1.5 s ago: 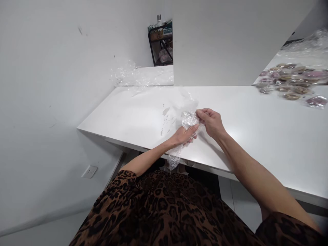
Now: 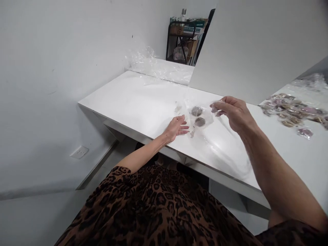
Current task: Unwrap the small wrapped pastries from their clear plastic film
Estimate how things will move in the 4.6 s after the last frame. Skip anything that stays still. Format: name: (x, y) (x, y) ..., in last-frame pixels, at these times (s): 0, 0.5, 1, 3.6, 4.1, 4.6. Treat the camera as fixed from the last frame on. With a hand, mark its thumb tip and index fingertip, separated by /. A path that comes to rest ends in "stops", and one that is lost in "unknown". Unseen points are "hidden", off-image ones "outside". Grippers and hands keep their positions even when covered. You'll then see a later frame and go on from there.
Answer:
clear plastic film: (200, 122) (202, 124) (197, 124) hidden (137, 67) (137, 67)
small gray-brown wrapped pastry: (196, 111) (198, 104) (199, 110) (182, 85) stops
small purple wrapped pastry: (200, 122) (219, 106) (210, 115) (196, 119) (212, 123) hidden
left hand: (187, 116)/(185, 118) (196, 110)/(191, 105) (198, 114)/(190, 105) unknown
right hand: (211, 104)/(217, 108) (221, 95)/(228, 99) (205, 104)/(207, 105) (190, 123)/(196, 113) (211, 118)/(211, 120) unknown

